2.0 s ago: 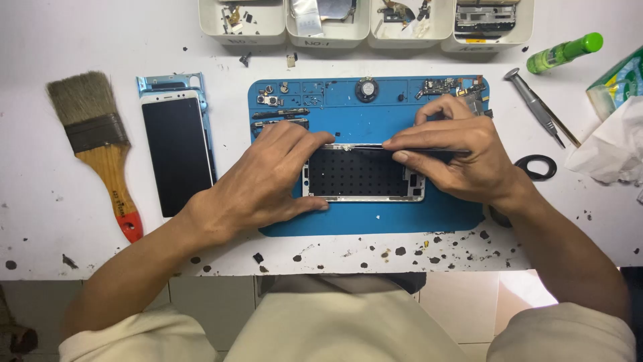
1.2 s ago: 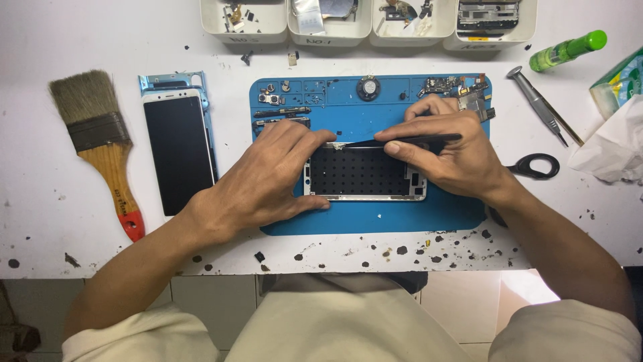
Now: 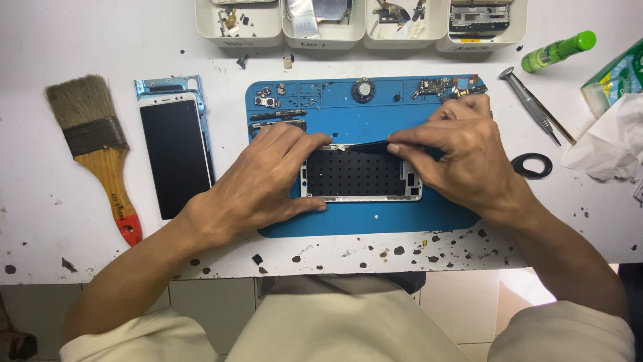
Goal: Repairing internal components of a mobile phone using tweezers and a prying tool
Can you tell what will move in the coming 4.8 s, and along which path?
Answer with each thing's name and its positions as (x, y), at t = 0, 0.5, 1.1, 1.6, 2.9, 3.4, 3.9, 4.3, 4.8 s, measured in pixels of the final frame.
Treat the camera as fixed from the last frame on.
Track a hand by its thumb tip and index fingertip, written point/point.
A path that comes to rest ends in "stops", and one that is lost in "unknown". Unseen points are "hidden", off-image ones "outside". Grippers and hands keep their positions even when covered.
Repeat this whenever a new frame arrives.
black tweezers: (394, 144) (385, 145) (389, 147) (378, 146) (383, 147) (379, 147) (390, 147) stops
right hand: (392, 147)/(392, 140) (389, 150)/(382, 140) (397, 151)/(392, 144) (387, 149)/(380, 138) (393, 149)/(388, 139) (392, 139)/(387, 143) (396, 145)/(400, 143) stops

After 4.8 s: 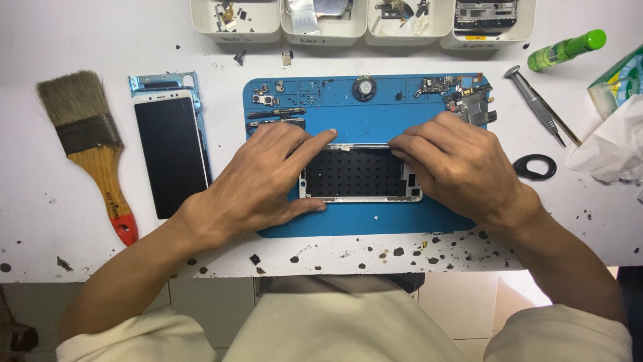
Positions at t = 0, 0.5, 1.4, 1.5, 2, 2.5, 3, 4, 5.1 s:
black tweezers: (388, 147) (379, 146) (406, 146) (404, 145) (426, 146) (432, 146) (407, 146) (392, 147) (431, 148)
small white tissue wad: (346, 148) (336, 148) (362, 147) (360, 148) (383, 147) (388, 148) (363, 147) (349, 149) (386, 148)
left hand: (322, 210)/(331, 134) (323, 209)/(333, 135) (322, 209)/(333, 166) stops
right hand: (398, 144)/(397, 143) (387, 145)/(388, 143) (413, 148)/(414, 141) (415, 148)/(413, 142) (431, 150)/(434, 143) (440, 153)/(442, 146) (419, 144)/(413, 142) (399, 150)/(403, 144) (438, 152)/(438, 147)

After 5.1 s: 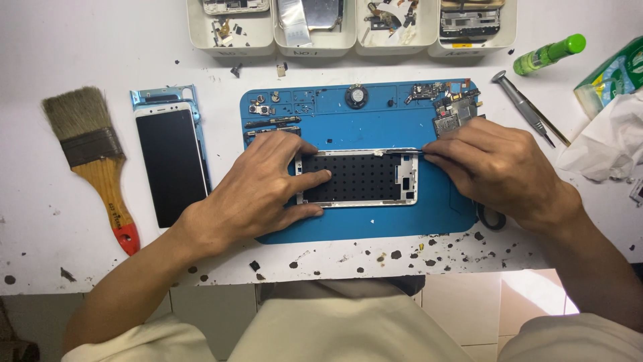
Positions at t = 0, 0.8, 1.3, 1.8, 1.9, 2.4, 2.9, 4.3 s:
black tweezers: (421, 152) (421, 153) (391, 152) stops
small white tissue wad: (378, 153) (378, 154) (348, 155) stops
left hand: (320, 214)/(329, 173) (319, 214)/(329, 174) (319, 213)/(328, 174) (319, 214)/(328, 173) (320, 214)/(328, 173) (320, 216)/(327, 170) (342, 206)/(349, 155) (323, 215)/(326, 158)
right hand: (428, 156)/(428, 151) (430, 160)/(425, 152) (396, 154)/(397, 149) (406, 152)/(398, 142) (409, 153)/(395, 144) (407, 153)/(393, 146) (406, 155)/(392, 148) (414, 148)/(394, 148)

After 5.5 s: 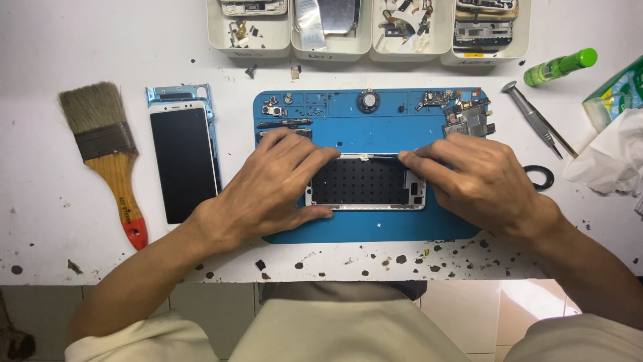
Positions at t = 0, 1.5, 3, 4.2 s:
black tweezers: (400, 155) (392, 156) (421, 156) (414, 157)
small white tissue wad: (364, 158) (353, 157) (383, 157) (375, 157)
right hand: (425, 156)/(406, 155) (414, 164)/(393, 156) (452, 164)/(424, 158) (444, 171)/(415, 159)

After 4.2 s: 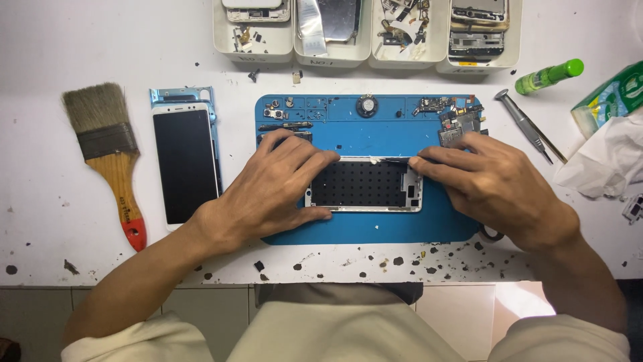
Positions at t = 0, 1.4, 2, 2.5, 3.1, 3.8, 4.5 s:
black tweezers: (411, 160) (386, 161) (417, 161) (419, 158) (417, 156) (420, 159) (413, 157)
small white tissue wad: (374, 160) (348, 160) (380, 163) (381, 162) stops
left hand: (329, 217)/(335, 159) (327, 218)/(337, 158) (327, 219)/(336, 159) (328, 218)/(336, 165) (364, 208)/(372, 161) (373, 200)/(382, 157) (369, 201)/(379, 159)
right hand: (440, 174)/(412, 161) (407, 170)/(386, 163) (441, 172)/(416, 164) (445, 168)/(418, 157) (439, 168)/(420, 153) (439, 168)/(424, 153) (436, 171)/(414, 152)

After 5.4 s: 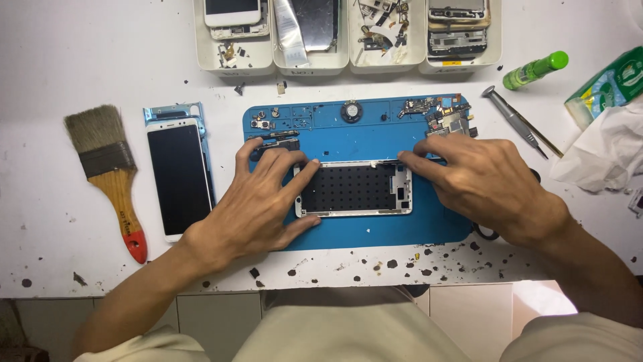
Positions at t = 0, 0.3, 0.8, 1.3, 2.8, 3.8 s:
black tweezers: (404, 160) (404, 160) (400, 162) (396, 157) (391, 164) (363, 164)
small white tissue wad: (374, 163) (375, 163) (371, 163) (368, 160) (363, 167) (335, 165)
left hand: (318, 221)/(317, 163) (317, 223)/(317, 164) (318, 222)/(314, 162) (316, 218)/(315, 158) (311, 224)/(327, 192) (311, 219)/(325, 189)
right hand: (426, 164)/(403, 150) (428, 167)/(402, 154) (423, 166)/(402, 159) (416, 164)/(404, 165) (423, 174)/(390, 159) (397, 169)/(363, 162)

